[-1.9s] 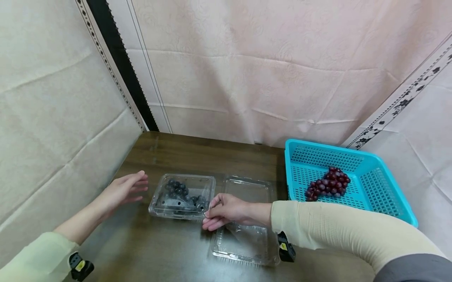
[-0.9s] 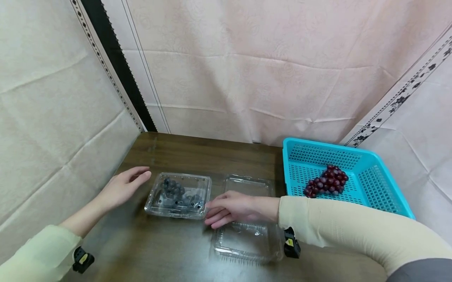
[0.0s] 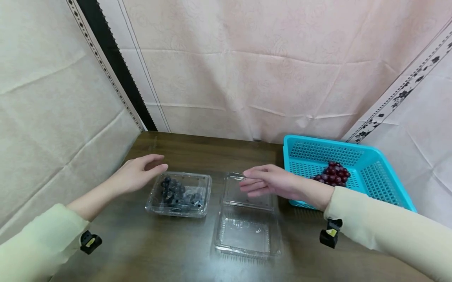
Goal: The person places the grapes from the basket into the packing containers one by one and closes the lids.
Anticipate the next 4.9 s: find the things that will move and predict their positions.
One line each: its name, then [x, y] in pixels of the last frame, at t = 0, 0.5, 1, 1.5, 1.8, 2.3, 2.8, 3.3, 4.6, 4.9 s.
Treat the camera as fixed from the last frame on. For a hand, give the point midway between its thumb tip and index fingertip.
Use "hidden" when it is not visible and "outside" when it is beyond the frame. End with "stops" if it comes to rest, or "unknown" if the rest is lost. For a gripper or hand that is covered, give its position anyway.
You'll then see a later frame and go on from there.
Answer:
left hand: [163, 161] [179, 164] [193, 176] [206, 198] [209, 211] [215, 227] [216, 233] [218, 240] stops
right hand: [242, 175] [281, 161] [314, 160] [328, 163] [328, 165] [325, 167] [326, 168] [326, 169] [323, 175] [326, 177]

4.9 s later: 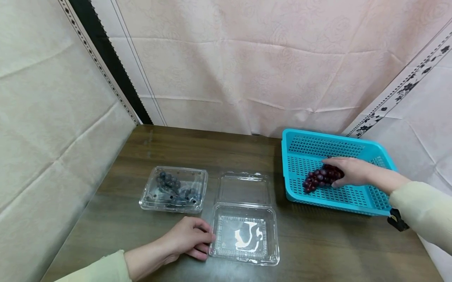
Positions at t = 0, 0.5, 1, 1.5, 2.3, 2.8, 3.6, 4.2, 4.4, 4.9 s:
bunch of red grapes: [323, 177] [322, 177] [321, 178] [318, 176] [321, 167] [321, 158] [301, 152] [276, 174] [268, 183] [257, 205]
right hand: [325, 174] [324, 179] [320, 178] [317, 174] [316, 162] [319, 151] [299, 146] [274, 168] [265, 178] [251, 203]

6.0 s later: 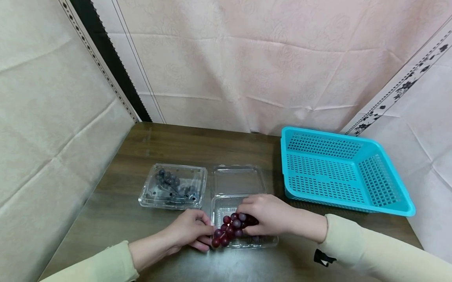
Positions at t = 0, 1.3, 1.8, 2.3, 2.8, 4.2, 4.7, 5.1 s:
right hand: [240, 224] [232, 218] [245, 206] [274, 200] [280, 208] [268, 186] [273, 183] [273, 184]

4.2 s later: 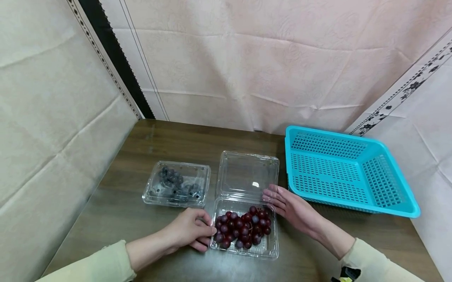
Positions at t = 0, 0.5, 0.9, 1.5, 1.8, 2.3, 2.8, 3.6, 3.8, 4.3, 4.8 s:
clear plastic clamshell container: [246, 211] [247, 212] [247, 214] [247, 219] [247, 221] [248, 222] stops
left hand: [213, 232] [213, 231] [213, 231] [215, 229] [215, 230] [215, 229] [214, 227] [213, 223] [216, 229] [216, 237] [214, 239]
right hand: [272, 186] [277, 183] [277, 183] [272, 191] [273, 192] [272, 192] [272, 201] [270, 205] stops

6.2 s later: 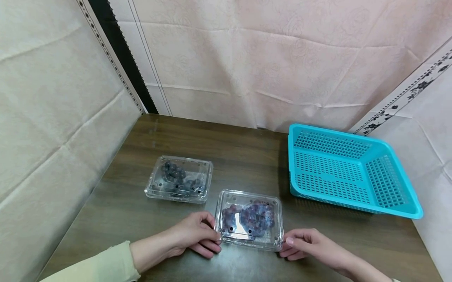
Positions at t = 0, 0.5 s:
right hand: [282, 241] [275, 247]

